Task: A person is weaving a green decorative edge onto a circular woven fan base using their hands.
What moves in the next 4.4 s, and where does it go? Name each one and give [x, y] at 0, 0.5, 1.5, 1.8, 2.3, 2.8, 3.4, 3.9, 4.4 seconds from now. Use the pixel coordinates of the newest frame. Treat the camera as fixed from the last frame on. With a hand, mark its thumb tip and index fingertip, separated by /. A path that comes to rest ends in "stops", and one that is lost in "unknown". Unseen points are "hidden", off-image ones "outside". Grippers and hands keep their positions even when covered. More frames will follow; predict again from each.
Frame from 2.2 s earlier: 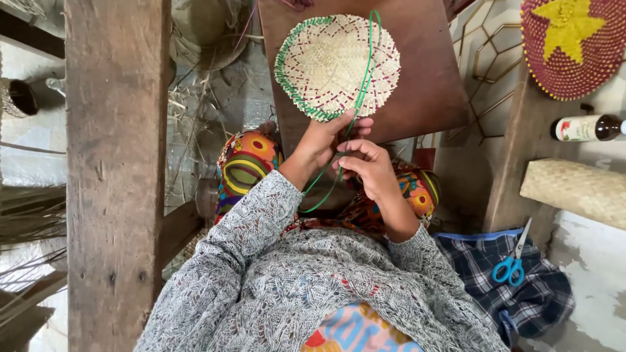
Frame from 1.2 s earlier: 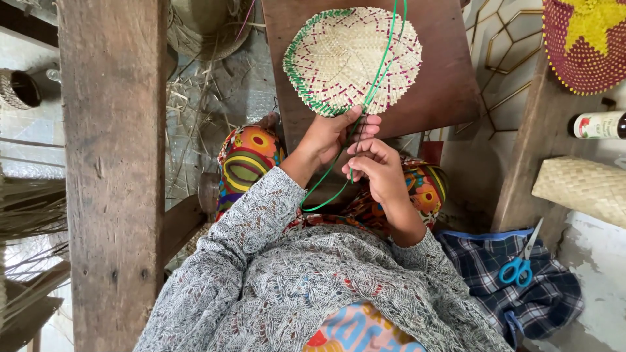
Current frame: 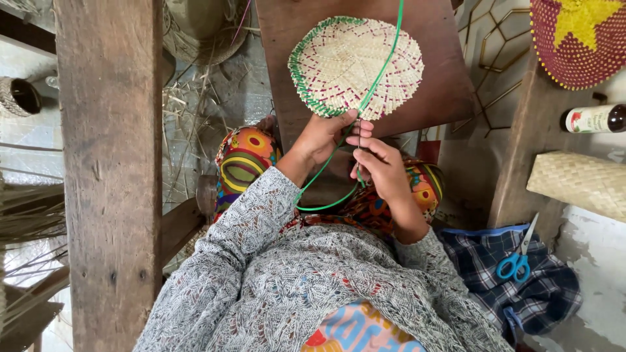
round woven fan base: [355, 67] [348, 67] [342, 66] [344, 68] [343, 70] [339, 64] [335, 62] [326, 53] [334, 57]
green weaving strip: [361, 110] [362, 110] [359, 110] [360, 111] [360, 113] [360, 106] [364, 127] [377, 117] [375, 146]
left hand: [356, 114]/[358, 112] [358, 114]/[356, 108] [356, 118]/[349, 103] [365, 120]/[355, 107] [365, 117]/[356, 107] [359, 117]/[354, 113] [356, 108]/[358, 101] [344, 97]/[343, 89] [357, 99]/[347, 87]
right hand: [356, 151]/[350, 139] [355, 140]/[350, 139] [353, 131]/[348, 134] [351, 136]/[346, 138] [351, 136]/[347, 137] [349, 139]/[348, 149] [347, 136]/[346, 142] [334, 149]/[336, 141] [296, 225]/[287, 223]

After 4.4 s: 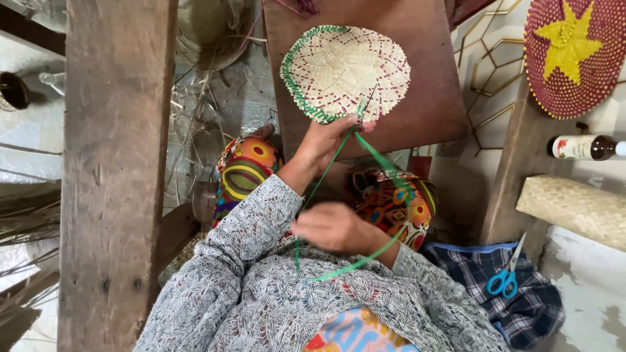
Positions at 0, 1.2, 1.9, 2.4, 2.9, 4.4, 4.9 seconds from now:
green weaving strip: [381, 161] [391, 190] [387, 190] [385, 196] [382, 198] stops
left hand: [365, 116]/[356, 104] [366, 119]/[355, 106] [360, 120]/[345, 111] [363, 126]/[349, 115] [357, 139]/[349, 135] [364, 135]/[354, 126] [358, 135]/[345, 124]
right hand: [300, 235]/[291, 233] [364, 115]/[368, 124] [366, 122]/[360, 122] [364, 128]/[363, 130] stops

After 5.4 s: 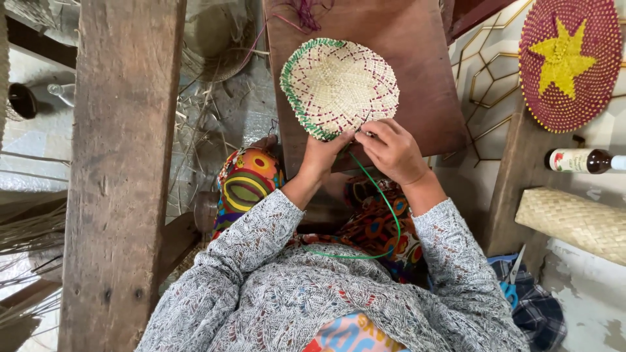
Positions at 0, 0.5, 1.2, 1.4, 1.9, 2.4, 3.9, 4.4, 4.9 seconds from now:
round woven fan base: [339, 88] [334, 88] [335, 87] [337, 87] [334, 86] [336, 87] [352, 94] [345, 92] [360, 102]
green weaving strip: [387, 201] [381, 205] [341, 206] [368, 206] [321, 173] [321, 156] [326, 159] [321, 171] [331, 203]
left hand: [359, 128]/[343, 116] [357, 126]/[339, 114] [353, 130]/[339, 126] [357, 130]/[345, 129] [354, 130]/[341, 122] [354, 142]/[341, 129] [352, 132]/[350, 130] [353, 138]/[351, 132] [361, 145]/[355, 137]
right hand: [363, 134]/[357, 135] [367, 127]/[371, 124] [335, 163]/[339, 165] [335, 165]/[334, 170] [325, 182]/[328, 191] [322, 187]/[322, 195] [316, 193]/[318, 206] [348, 194]/[344, 199] [372, 146]/[374, 144]

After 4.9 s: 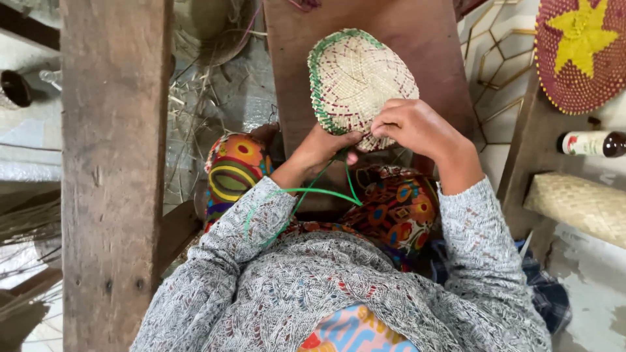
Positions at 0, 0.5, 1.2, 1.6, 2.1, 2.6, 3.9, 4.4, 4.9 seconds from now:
round woven fan base: [362, 88] [358, 86] [351, 90] [349, 89] [347, 86] [346, 84] [349, 87] [356, 91] [355, 87]
green weaving strip: [333, 194] [323, 166] [363, 125] [368, 121] [369, 115] [369, 110] [368, 135] [382, 149] [382, 145]
left hand: [363, 134]/[357, 125] [353, 136]/[350, 125] [348, 142]/[344, 130] [344, 142]/[336, 129] [346, 139]/[340, 125] [346, 137]/[340, 124] [348, 139]/[339, 124] [350, 141]/[345, 128] [352, 139]/[347, 125]
right hand: [375, 135]/[377, 133] [374, 141]/[378, 142] [419, 82]/[419, 97] [471, 34]/[461, 39] [392, 97]/[395, 99] [388, 103]/[388, 107] [357, 127]/[362, 128] [359, 136]/[358, 131] [365, 124]/[367, 114]

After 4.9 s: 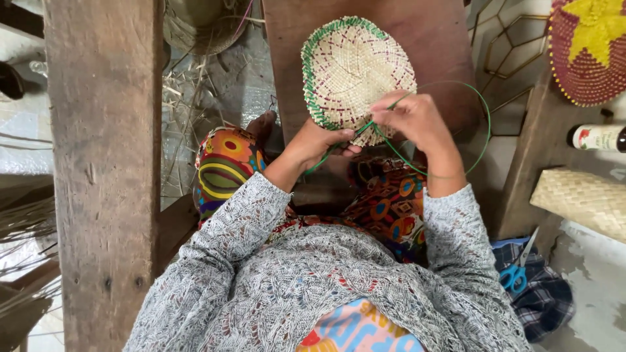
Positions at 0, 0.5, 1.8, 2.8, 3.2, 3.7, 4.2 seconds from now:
green weaving strip: [385, 140] [386, 132] [389, 110] [381, 111] [388, 97] [393, 94] [393, 91]
left hand: [355, 134]/[350, 119] [352, 120]/[348, 114] [359, 133]/[356, 128] [359, 127]/[360, 128] [359, 128]/[360, 141] [359, 131]/[360, 141] [362, 136]/[370, 143]
right hand: [369, 119]/[370, 108] [421, 98]/[428, 102] [368, 137]/[375, 132] [389, 97]/[395, 100] [401, 70]/[410, 82] [417, 54]/[425, 67] [415, 53]/[421, 64]

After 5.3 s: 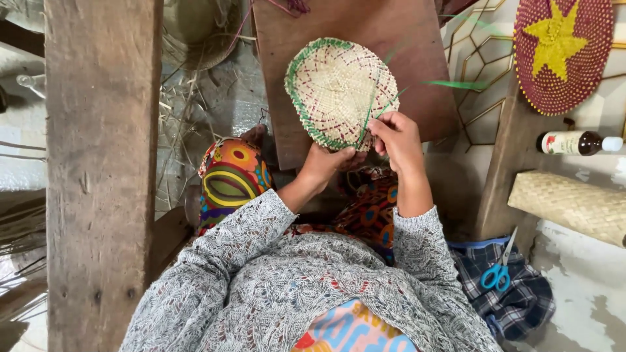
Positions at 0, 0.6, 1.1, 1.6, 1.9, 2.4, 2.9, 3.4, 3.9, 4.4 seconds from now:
round woven fan base: [341, 94] [334, 91] [325, 83] [320, 82] [319, 82] [317, 81] [322, 83] [329, 85] stops
green weaving strip: [370, 110] [372, 110] [356, 112] [352, 104] [348, 109] [345, 107] [350, 103] [352, 129] [371, 109] [380, 103]
left hand: [359, 148]/[349, 131] [358, 142]/[351, 139] [345, 133]/[346, 135] [338, 130]/[341, 137] [338, 127]/[348, 135] [345, 131]/[346, 136] [351, 130]/[342, 138] [340, 132]/[341, 134] [338, 134]/[334, 129] [338, 136]/[335, 129]
right hand: [371, 122]/[375, 126] [347, 162]/[348, 163] [334, 182]/[330, 188] [342, 172]/[329, 165] [339, 166]/[329, 163] [338, 160]/[332, 156] [337, 158]/[332, 159] [276, 328]/[258, 331] [371, 158]/[374, 155] [389, 132]/[391, 128]

